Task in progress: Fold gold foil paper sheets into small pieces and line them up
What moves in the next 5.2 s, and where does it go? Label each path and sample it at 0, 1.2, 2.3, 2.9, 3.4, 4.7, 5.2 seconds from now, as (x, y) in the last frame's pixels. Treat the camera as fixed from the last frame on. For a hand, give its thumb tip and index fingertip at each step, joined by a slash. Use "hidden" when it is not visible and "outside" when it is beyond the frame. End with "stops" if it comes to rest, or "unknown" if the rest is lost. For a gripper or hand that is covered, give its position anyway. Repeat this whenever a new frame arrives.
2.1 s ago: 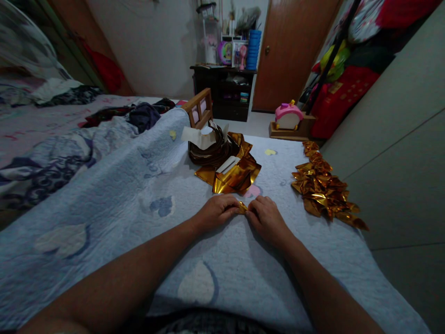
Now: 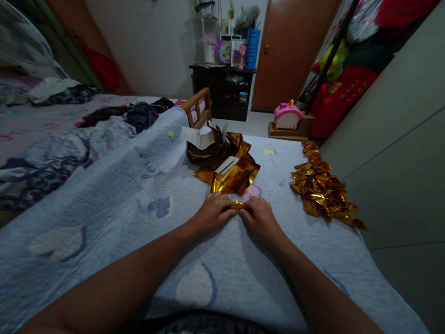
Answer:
left hand: (237, 212)/(237, 212) (231, 205)/(233, 206) (230, 207)/(234, 207) (229, 207)/(233, 210) (235, 213)/(239, 207) (232, 205)/(237, 201) (234, 205)/(235, 203)
right hand: (241, 209)/(239, 212) (244, 205)/(242, 208) (242, 206)/(244, 196) (251, 211)/(247, 204) (240, 209)/(239, 208) (249, 211)/(245, 205) (247, 217)/(244, 210)

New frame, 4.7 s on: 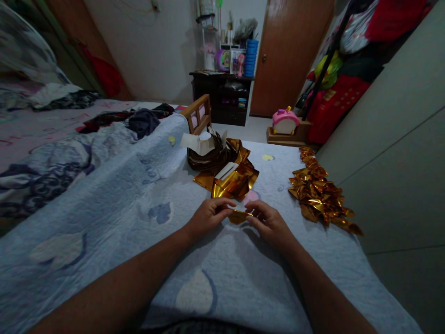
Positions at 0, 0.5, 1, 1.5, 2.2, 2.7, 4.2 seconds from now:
left hand: (232, 211)/(236, 207) (234, 211)/(235, 209) (232, 219)/(238, 212) (233, 217)/(237, 216) (232, 216)/(231, 216) (233, 215)/(233, 214) (237, 223)/(232, 222)
right hand: (248, 216)/(245, 210) (246, 222)/(243, 216) (249, 221)/(250, 217) (250, 222)/(247, 216) (250, 224)/(247, 220) (250, 222)/(249, 220) (249, 225)/(250, 223)

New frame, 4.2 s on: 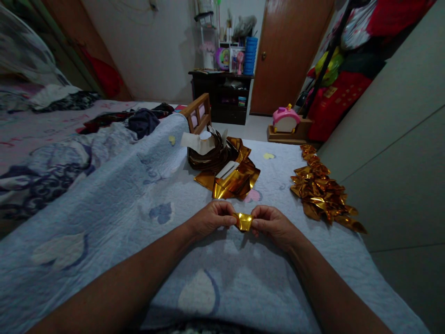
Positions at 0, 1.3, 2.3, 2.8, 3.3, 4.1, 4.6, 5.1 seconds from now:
small folded gold foil piece: (244, 222) (246, 214) (264, 202) (329, 195) hidden hidden hidden hidden
left hand: (239, 222)/(233, 221) (237, 221)/(241, 225) (237, 221)/(246, 216) (236, 222)/(244, 220) (234, 218)/(241, 215) (236, 210)/(242, 196) (231, 200)/(235, 186) (234, 190)/(235, 192)
right hand: (251, 224)/(252, 222) (257, 207)/(253, 207) (271, 198)/(274, 201) (339, 192)/(344, 192) (290, 192)/(288, 192) (260, 208)/(257, 209) stops

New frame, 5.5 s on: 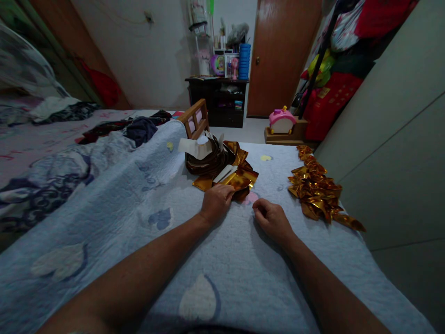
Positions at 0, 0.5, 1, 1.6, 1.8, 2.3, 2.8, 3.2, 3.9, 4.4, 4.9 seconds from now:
gold foil sheet with white back: (232, 183) (232, 183) (234, 183) (251, 192) (251, 198) (246, 209) (248, 221) (247, 227) (245, 221) (248, 223) (248, 227)
left hand: (233, 192)/(235, 193) (231, 191)/(236, 190) (230, 190)/(230, 191) (241, 200)/(240, 202) (236, 198)/(238, 199) (234, 206)/(228, 182) (233, 218)/(245, 206) (235, 223)/(248, 211) (237, 220)/(243, 208) (245, 223)/(245, 226) (243, 226)/(242, 230)
right hand: (257, 212)/(254, 213) (257, 212)/(254, 213) (257, 212)/(254, 213) (259, 204)/(265, 185) (259, 207)/(255, 199) (254, 218)/(255, 190) (263, 224)/(249, 217) (256, 232)/(250, 222) (252, 231)/(251, 237) (253, 220)/(253, 227) (255, 222)/(256, 227)

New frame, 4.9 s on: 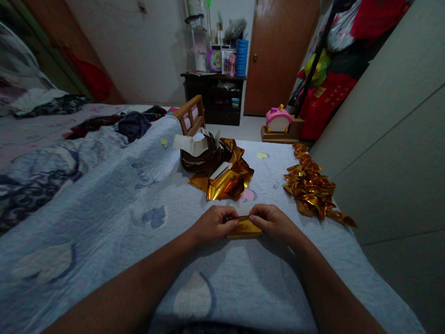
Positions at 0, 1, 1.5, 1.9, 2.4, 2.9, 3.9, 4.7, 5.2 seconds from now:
left hand: (239, 223)/(238, 227) (231, 216)/(232, 218) (232, 216)/(233, 220) (233, 211)/(234, 212) (234, 211)/(235, 211) (237, 212)/(237, 210) (236, 211)/(237, 213) stops
right hand: (250, 219)/(251, 224) (248, 216)/(245, 210) (249, 217)/(249, 214) (247, 215)/(247, 213) (248, 212)/(249, 216) stops

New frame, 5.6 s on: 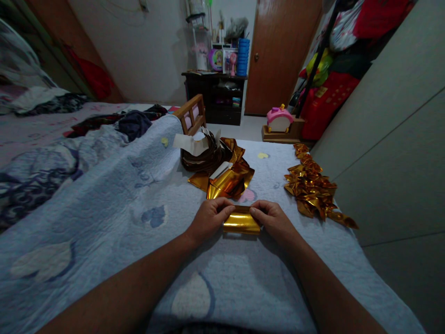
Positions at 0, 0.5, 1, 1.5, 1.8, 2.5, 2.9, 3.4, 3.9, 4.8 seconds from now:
left hand: (235, 207)/(236, 212) (234, 207)/(236, 212) (234, 207)/(236, 211) (235, 208)/(236, 210) (234, 208)/(236, 212) (232, 211)/(231, 216) (231, 210)/(234, 210) (239, 219)/(239, 220) (238, 233)/(239, 220) (239, 243)/(239, 218)
right hand: (249, 210)/(249, 217) (252, 210)/(250, 216) (251, 210)/(249, 216) (250, 211)/(250, 207) (250, 212)/(248, 204) (250, 213)/(248, 206) (251, 211)/(250, 211) (246, 213)/(243, 217) (237, 225)/(242, 217) (252, 233)/(253, 204)

